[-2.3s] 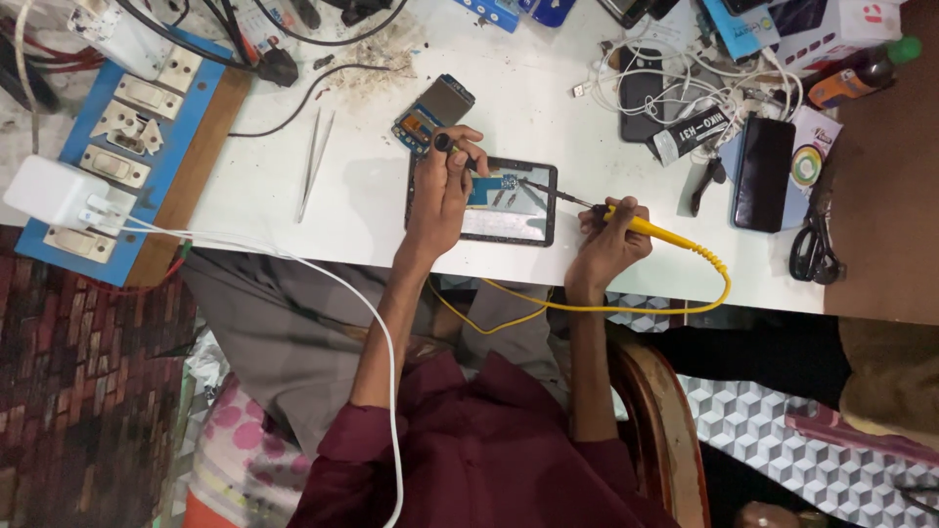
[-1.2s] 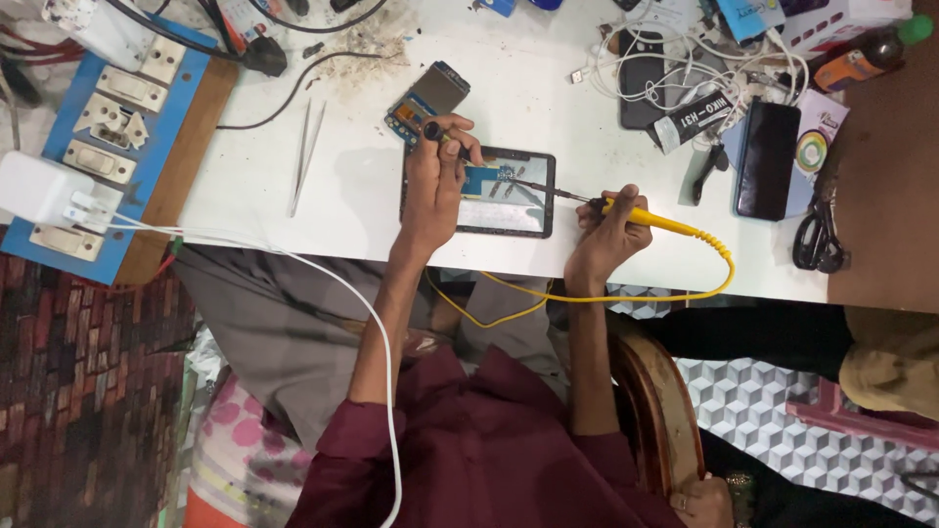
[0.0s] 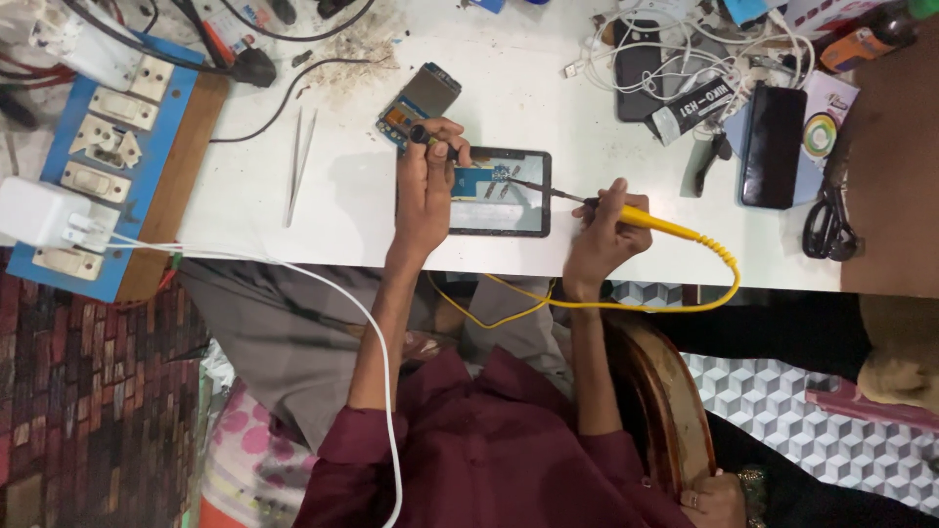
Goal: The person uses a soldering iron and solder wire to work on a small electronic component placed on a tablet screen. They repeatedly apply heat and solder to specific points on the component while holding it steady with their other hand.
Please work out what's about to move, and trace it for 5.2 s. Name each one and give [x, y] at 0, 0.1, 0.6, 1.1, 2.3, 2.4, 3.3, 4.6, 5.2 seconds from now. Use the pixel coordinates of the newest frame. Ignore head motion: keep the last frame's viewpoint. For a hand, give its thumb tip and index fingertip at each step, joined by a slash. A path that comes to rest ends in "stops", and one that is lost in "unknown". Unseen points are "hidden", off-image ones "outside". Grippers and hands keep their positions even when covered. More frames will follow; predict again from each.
yellow soldering iron: [631, 216] [629, 217] [613, 180] [637, 209] [633, 207] [631, 207] [632, 205] [625, 196] [639, 204]
right hand: [623, 183]/[602, 203] [617, 186]/[601, 203] [584, 152]/[583, 179] [632, 184]/[613, 196] [625, 183]/[604, 201] [623, 182]/[605, 202] [626, 179]/[606, 198] [602, 167]/[602, 202] [640, 179]/[617, 197]

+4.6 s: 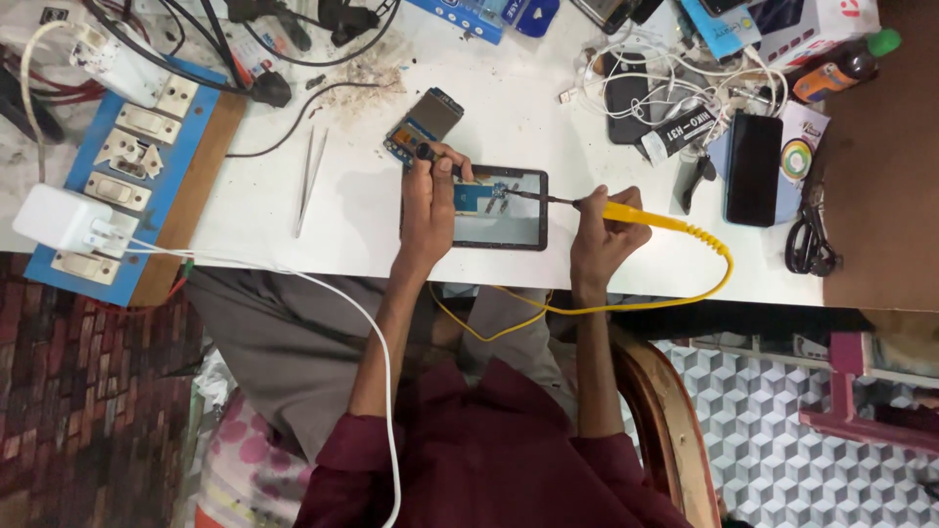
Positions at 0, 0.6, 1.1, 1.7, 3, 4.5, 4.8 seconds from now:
yellow soldering iron: [619, 213] [632, 221] [624, 219] [628, 218] [621, 224] [579, 146] [571, 133]
black-capped screwdriver: [428, 154] [428, 154] [431, 152] [431, 151] [427, 157] [583, 163] [567, 148]
left hand: [446, 157]/[458, 165] [444, 158]/[459, 163] [447, 153]/[462, 162] [446, 152]/[461, 159] [445, 159]/[459, 169] [591, 178]/[578, 145] [557, 154]/[561, 130]
right hand: [597, 185]/[598, 218] [633, 197]/[611, 214] [620, 198]/[602, 215] [622, 197]/[605, 214] [614, 199]/[599, 219] [560, 157]/[569, 148] [554, 189]/[582, 135]

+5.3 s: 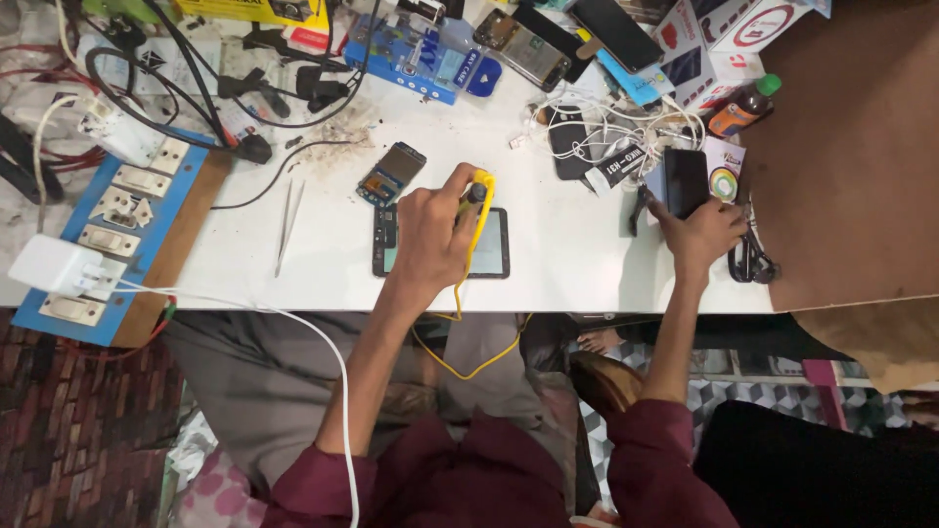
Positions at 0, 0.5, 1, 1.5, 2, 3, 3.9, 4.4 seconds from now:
yellow soldering iron: [481, 182] [483, 180] [477, 177] [472, 173] [471, 172] [505, 202] [571, 246] [569, 251]
black-capped screwdriver: [474, 195] [474, 193] [467, 190] [463, 186] [461, 186] [448, 206] [336, 207] [347, 212]
left hand: [476, 205]/[479, 176] [474, 202]/[478, 167] [470, 198]/[472, 167] [470, 193]/[469, 165] [469, 191]/[476, 178] [471, 226]/[433, 187] [343, 207]/[364, 211] [363, 212]/[375, 215]
right hand: [653, 206]/[720, 201] [669, 202]/[727, 204] [662, 200]/[711, 202] [660, 199]/[717, 205] [659, 196]/[727, 186] [484, 209]/[488, 203] [573, 231]/[552, 235] [559, 229]/[554, 245]

